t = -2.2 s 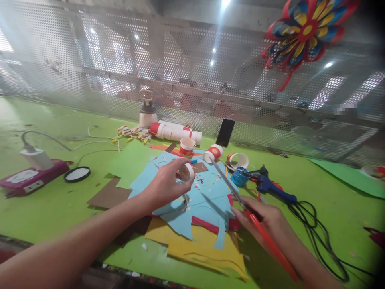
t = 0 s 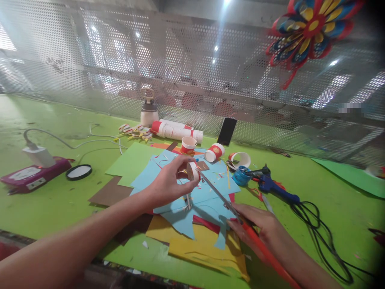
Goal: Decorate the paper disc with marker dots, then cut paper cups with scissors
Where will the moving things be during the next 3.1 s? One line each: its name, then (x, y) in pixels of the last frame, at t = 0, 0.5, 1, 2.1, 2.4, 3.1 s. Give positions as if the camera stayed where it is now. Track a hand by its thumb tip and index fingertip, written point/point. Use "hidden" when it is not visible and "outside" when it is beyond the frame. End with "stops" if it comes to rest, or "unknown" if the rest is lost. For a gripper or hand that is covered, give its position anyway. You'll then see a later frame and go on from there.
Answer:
right hand: (230, 221)/(220, 212) (232, 224)/(229, 228) (233, 224)/(230, 231) (233, 220)/(225, 212) (233, 225)/(228, 227) (235, 221)/(231, 224)

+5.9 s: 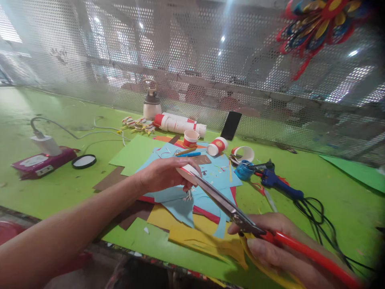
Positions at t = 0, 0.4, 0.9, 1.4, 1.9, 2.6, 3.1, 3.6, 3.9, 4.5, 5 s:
cut paper cup base: (190, 174) (191, 174) (191, 175) (190, 169) (193, 161) (192, 155) (193, 157) (191, 158) (193, 160) stops
large red-handled scissors: (242, 221) (242, 221) (243, 222) (242, 217) (249, 211) (244, 212) (242, 210) (234, 207) stops
left hand: (189, 161)/(200, 175) (189, 161)/(200, 175) (189, 161)/(200, 175) (191, 159)/(199, 171) (187, 162)/(201, 157) (194, 166)/(199, 147) (199, 168)/(197, 148) (197, 166)/(197, 146) (197, 169)/(197, 148) (195, 170)/(200, 148) (196, 169)/(197, 145)
right hand: (252, 244)/(238, 228) (248, 240)/(234, 225) (250, 243)/(239, 225) (241, 235)/(238, 243) (245, 225)/(230, 218) (237, 222)/(228, 222) (235, 214)/(227, 208) (234, 215)/(226, 198) (242, 214)/(228, 197) (244, 216)/(230, 199) (249, 214)/(234, 198)

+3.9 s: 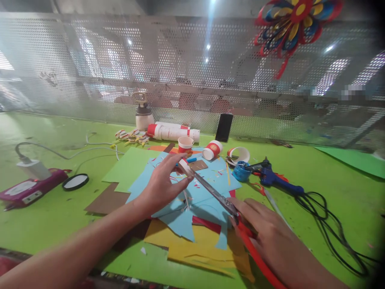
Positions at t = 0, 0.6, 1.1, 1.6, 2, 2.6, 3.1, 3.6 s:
large red-handled scissors: (232, 210) (232, 211) (233, 210) (235, 210) (235, 210) (235, 209) (235, 210) (249, 209)
left hand: (191, 177)/(189, 156) (189, 178)/(191, 155) (190, 178)/(188, 153) (191, 179)/(189, 151) (191, 179)/(189, 152) (190, 179)/(191, 154) (190, 178)/(190, 154) (194, 181)/(195, 165)
right hand: (241, 219)/(227, 202) (244, 221)/(228, 205) (248, 219)/(231, 204) (245, 222)/(233, 203) (248, 219)/(233, 204) (248, 219)/(233, 204) (249, 218)/(233, 205) (244, 211)/(234, 208)

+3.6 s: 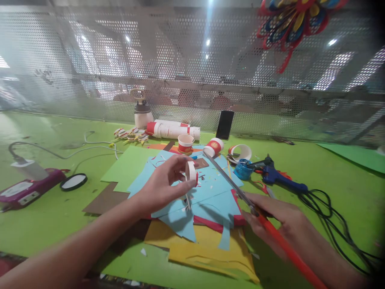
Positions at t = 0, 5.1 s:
cut paper cup base: (191, 173) (175, 189)
large red-handled scissors: (253, 209) (244, 232)
left hand: (195, 180)/(196, 164) (178, 173)/(191, 186)
right hand: (248, 211)/(236, 207) (256, 269)/(236, 248)

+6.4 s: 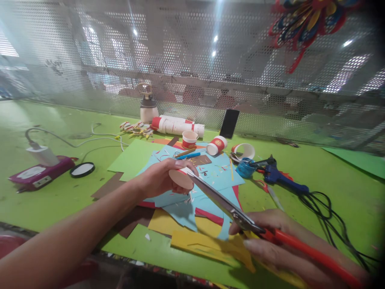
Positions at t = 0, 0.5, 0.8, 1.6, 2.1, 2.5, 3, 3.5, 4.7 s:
cut paper cup base: (182, 178) (187, 164) (190, 160) (191, 162) (192, 162) (192, 163) (191, 164) (190, 165) (191, 159)
large red-handled scissors: (244, 222) (246, 212) (245, 212) (243, 214) (243, 215) (244, 216) (244, 217) (243, 218) (246, 208)
left hand: (185, 165)/(195, 177) (186, 161)/(200, 159) (187, 160)/(197, 154) (190, 163)/(199, 156) (190, 164)/(199, 157) (191, 164)/(201, 157) (191, 164)/(201, 158) (191, 166)/(200, 161) (195, 171)/(196, 150)
right hand: (248, 242)/(234, 234) (248, 232)/(238, 224) (239, 226)/(229, 223) (238, 225)/(227, 220) unknown

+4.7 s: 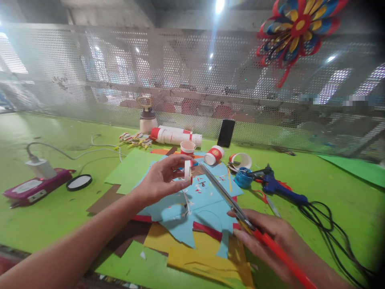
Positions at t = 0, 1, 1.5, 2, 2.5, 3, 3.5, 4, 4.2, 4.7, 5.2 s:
large red-handled scissors: (244, 221) (236, 219) (235, 218) (237, 218) stops
right hand: (237, 230)/(229, 227) (238, 233)/(228, 212) (242, 232)/(230, 211) (251, 231)/(235, 211) stops

